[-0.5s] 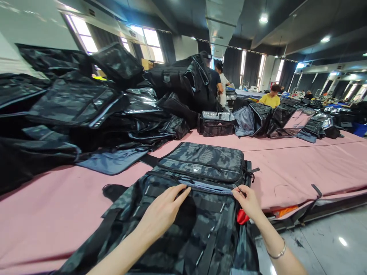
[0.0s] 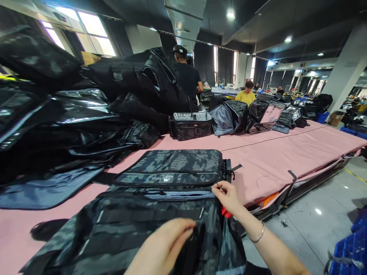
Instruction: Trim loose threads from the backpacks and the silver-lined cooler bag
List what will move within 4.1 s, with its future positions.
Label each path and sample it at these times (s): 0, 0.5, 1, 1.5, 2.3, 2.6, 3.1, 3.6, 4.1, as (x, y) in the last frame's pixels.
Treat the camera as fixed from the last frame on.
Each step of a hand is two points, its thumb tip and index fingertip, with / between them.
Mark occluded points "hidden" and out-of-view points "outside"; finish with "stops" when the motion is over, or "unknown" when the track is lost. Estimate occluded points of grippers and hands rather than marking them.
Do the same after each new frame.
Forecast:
gray camouflage backpack: (158, 214) (165, 206) (168, 203) (168, 204) (165, 206) (165, 208) (165, 214) (163, 215) (155, 223)
black and red thread snips: (223, 191) (223, 198) (224, 196) (222, 191) (229, 189) (225, 198) (224, 197) (224, 196) (217, 193)
left hand: (189, 217)/(195, 217) (206, 187)/(205, 191) (204, 186)/(201, 191) (205, 185)/(201, 190) (192, 205)/(197, 202) (191, 208)/(197, 207) (174, 200)/(171, 204) (164, 197)/(164, 201) (143, 229)/(160, 212)
right hand: (215, 188)/(214, 191) (217, 200)/(215, 195) (222, 197)/(221, 194) (216, 192)/(216, 196) (219, 191)/(220, 192) (213, 201)/(216, 201) (214, 203)/(216, 202) (212, 203)/(216, 201) (211, 196)/(209, 194)

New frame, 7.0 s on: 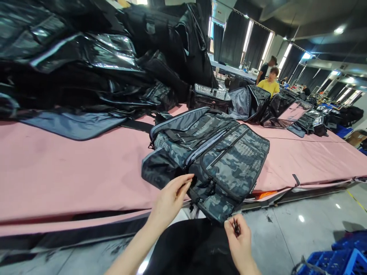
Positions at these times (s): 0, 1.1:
black and red thread snips: (236, 228) (227, 210)
left hand: (190, 183)/(193, 177) (206, 195)/(206, 200)
right hand: (227, 223)/(230, 233) (228, 213)/(226, 206)

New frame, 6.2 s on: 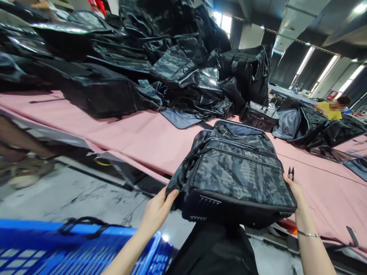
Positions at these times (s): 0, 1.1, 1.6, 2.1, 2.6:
gray camouflage backpack: (235, 170) (246, 162) (288, 172) (295, 180) (307, 175)
black and red thread snips: (291, 176) hidden hidden hidden (290, 217)
left hand: (178, 188)/(176, 192) (191, 168)/(190, 160) (248, 171)/(253, 168) (266, 187)/(275, 190) (270, 192)/(266, 195)

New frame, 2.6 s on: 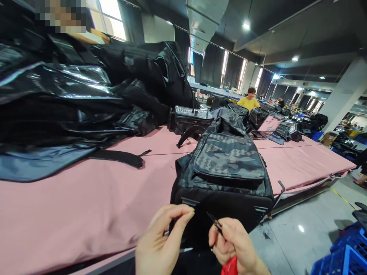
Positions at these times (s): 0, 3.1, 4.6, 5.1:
gray camouflage backpack: (225, 172) (158, 184) (187, 183) (188, 181)
black and red thread snips: (216, 224) outside (222, 235) (223, 233)
left hand: (188, 214)/(188, 218) (192, 217)/(187, 216) (212, 217)/(209, 221) (212, 217)/(211, 221)
right hand: (222, 226)/(211, 248) outside (220, 240)/(217, 236) (221, 238)/(220, 234)

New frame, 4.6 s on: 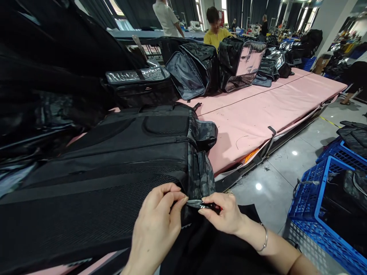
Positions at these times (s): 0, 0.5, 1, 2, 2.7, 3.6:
gray camouflage backpack: (115, 180) (116, 177) (114, 176) (170, 164) stops
black and red thread snips: (204, 205) (204, 202) (211, 195) (245, 179) (235, 193) (234, 192)
left hand: (181, 198)/(183, 199) (182, 197)/(184, 199) (170, 193)/(173, 201) (219, 186)/(219, 197) stops
right hand: (200, 212)/(199, 206) (201, 209)/(202, 204) (209, 199)/(210, 198) (244, 182)/(245, 179) (233, 193)/(234, 194) (233, 193)/(233, 194)

